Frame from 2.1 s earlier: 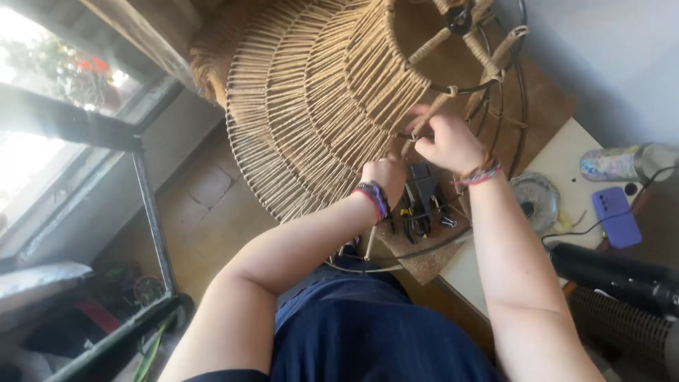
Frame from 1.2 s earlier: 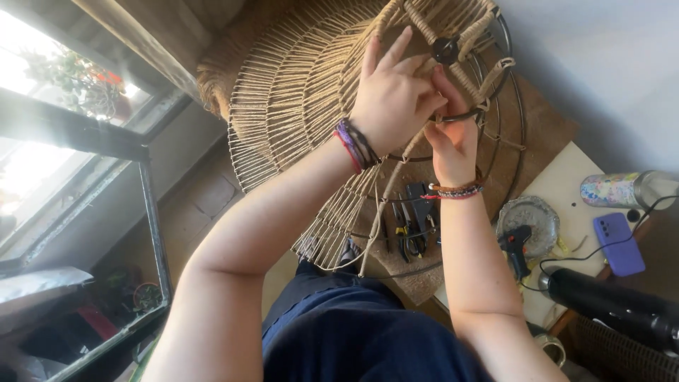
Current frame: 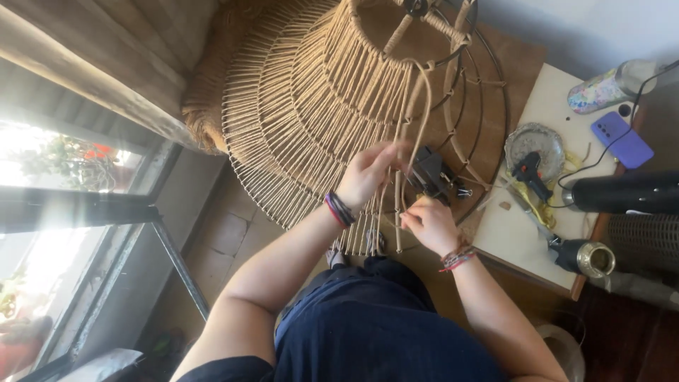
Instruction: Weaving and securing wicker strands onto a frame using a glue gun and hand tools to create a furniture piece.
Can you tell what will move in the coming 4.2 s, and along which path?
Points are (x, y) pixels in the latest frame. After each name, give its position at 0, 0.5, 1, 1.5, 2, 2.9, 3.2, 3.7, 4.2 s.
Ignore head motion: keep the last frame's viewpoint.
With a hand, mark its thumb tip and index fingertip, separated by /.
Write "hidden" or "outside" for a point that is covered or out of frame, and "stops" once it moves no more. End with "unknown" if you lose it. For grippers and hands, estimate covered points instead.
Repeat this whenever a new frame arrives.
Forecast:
loose tan wicker strand: (422, 129) (412, 138) (431, 164) (431, 208) (470, 192) (420, 157) (452, 144) (415, 159) (419, 159)
left hand: (393, 146)/(405, 146) (385, 157)/(400, 137) (378, 153)/(393, 123) (401, 128)/(404, 90) (429, 50)/(416, 56) (414, 157)/(422, 148) (391, 165)/(393, 162) (406, 163)/(404, 171) (393, 167)/(402, 167)
right hand: (401, 214)/(406, 224) (406, 223)/(410, 233) (415, 226)/(407, 224) (423, 94)/(402, 72) (423, 72)/(423, 28) (420, 207)/(428, 205) (430, 194)/(430, 197) (400, 196)/(404, 184) (412, 204)/(410, 208)

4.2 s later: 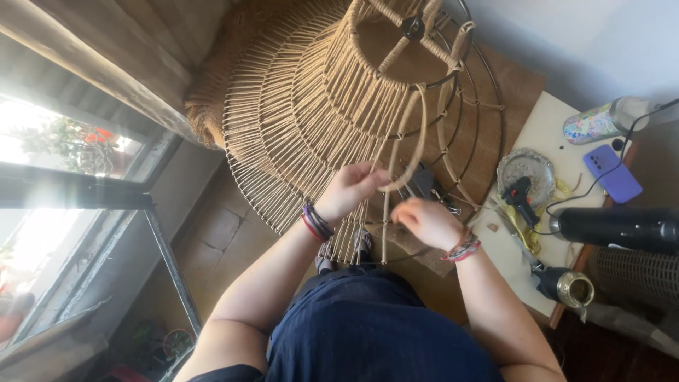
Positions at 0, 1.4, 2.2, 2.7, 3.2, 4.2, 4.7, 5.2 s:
loose tan wicker strand: (408, 173) (375, 242) (422, 235) (402, 246) (383, 255) (393, 216) (390, 228) (385, 283)
left hand: (381, 179)/(390, 180) (367, 186)/(375, 169) (378, 186)/(383, 152) (389, 171)/(394, 162) (391, 158)/(394, 140) (380, 167)/(391, 174) (372, 178)/(377, 206) (372, 196)/(377, 217)
right hand: (398, 216)/(396, 220) (399, 97)/(411, 88) (382, 140)/(391, 135) (382, 143)/(394, 137) (410, 157)/(419, 124) (389, 235)/(377, 242) (397, 239)/(401, 246) (391, 243)/(394, 251)

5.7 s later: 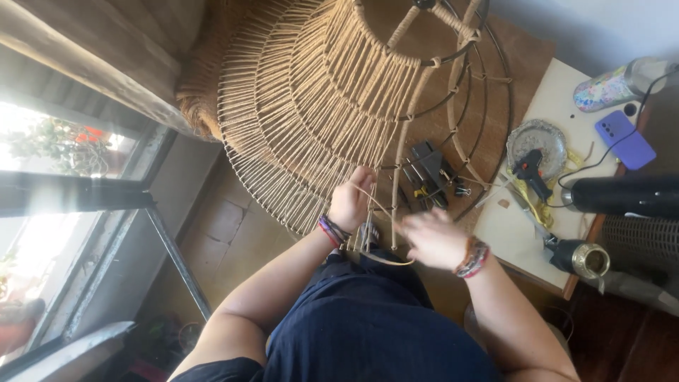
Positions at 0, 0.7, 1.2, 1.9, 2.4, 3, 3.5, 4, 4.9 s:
loose tan wicker strand: (382, 210) (413, 248) (374, 239) (390, 256) (394, 257) (397, 254) (387, 272) (389, 231) (415, 273)
left hand: (371, 178)/(375, 177) (405, 173)/(411, 184) (380, 178)/(393, 187) (387, 182)/(391, 188) (394, 185)/(395, 188) (377, 186)/(389, 184) (378, 197)/(388, 213) (370, 207)/(376, 208) (374, 220)/(374, 212)
right hand: (408, 249)/(409, 235) (394, 122)/(399, 114) (394, 126)/(401, 115) (384, 172)/(389, 166) (383, 171)/(385, 168) (387, 212)/(381, 217) (405, 238)/(410, 247) (421, 230)/(409, 233) (411, 236)/(402, 230)

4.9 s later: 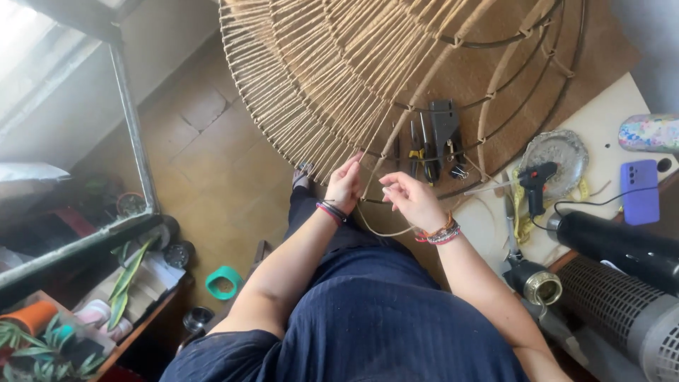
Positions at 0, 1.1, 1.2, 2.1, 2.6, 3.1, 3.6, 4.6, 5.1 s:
loose tan wicker strand: (373, 230) (397, 209) (395, 212) (453, 123) (362, 221) (341, 203) (364, 222) (352, 181) (347, 213)
left hand: (357, 160)/(360, 152) (375, 154)/(379, 160) (375, 155)/(378, 160) (365, 152)/(373, 157) (356, 178)/(350, 201) (341, 195)/(350, 198) (340, 192)/(347, 198) (355, 178)/(364, 161) (337, 198)/(347, 201)
right hand: (388, 190)/(381, 181) (361, 166)/(367, 152) (365, 161)/(367, 149) (464, 170)/(449, 172) (374, 192)/(369, 186) (349, 220)/(341, 222) (330, 251)/(321, 251) (346, 193)/(346, 190) (325, 250)/(324, 251)

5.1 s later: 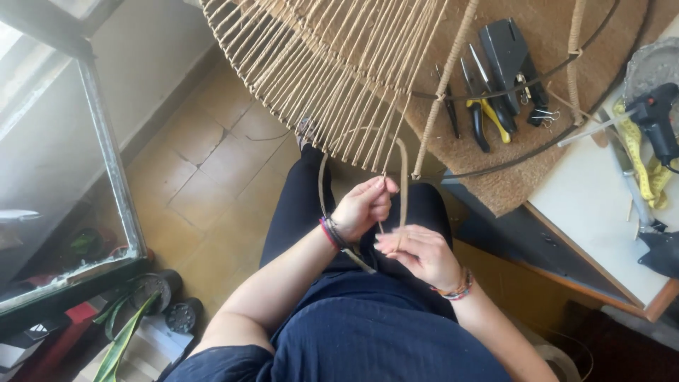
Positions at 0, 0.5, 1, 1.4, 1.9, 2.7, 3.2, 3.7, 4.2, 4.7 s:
loose tan wicker strand: (403, 191) (399, 184) (375, 191) (425, 86) (453, 105) (422, 204) (480, 159) outside outside (522, 136)
left hand: (381, 180)/(396, 182) (386, 109)/(387, 108) (404, 99)/(403, 89) (392, 149)/(390, 126) (394, 156)/(408, 144) (420, 154)/(411, 124) outside outside outside (452, 81)/(439, 43)
right hand: (384, 247)/(382, 250) (426, 195)/(417, 192) (424, 78)/(424, 76) (429, 80)/(429, 76) (412, 174)/(409, 182) (424, 98)/(416, 94) outside outside (497, 43)/(497, 46) outside

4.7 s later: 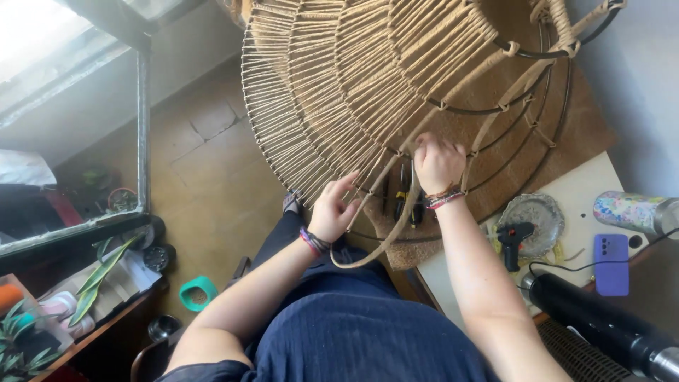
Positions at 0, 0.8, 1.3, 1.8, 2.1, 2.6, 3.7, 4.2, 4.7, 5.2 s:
loose tan wicker strand: (387, 242) (384, 163) (426, 132) (455, 93) (427, 121) (372, 207) (389, 150) (382, 146) (385, 112) (388, 116)
black binder clip: (441, 216) (441, 216) hidden hidden hidden hidden (445, 220) (447, 219) (383, 168) (404, 165)
left hand: (358, 202)/(358, 179) (378, 189)/(379, 164) (430, 119)/(438, 99) (446, 103)/(432, 105) (434, 116)/(431, 116) (379, 207)/(381, 198) (382, 179)/(382, 182) (377, 169)/(369, 170) (365, 158)/(357, 155) (362, 158)/(360, 156)
right hand: (425, 142)/(420, 143) (402, 139)/(408, 140) (458, 58)/(451, 69) (430, 120)/(437, 105) (425, 141)/(425, 127) (427, 142)/(427, 128) (442, 221)/(450, 228) (450, 220)/(453, 221) (379, 174)/(386, 169) (402, 178)/(406, 162)

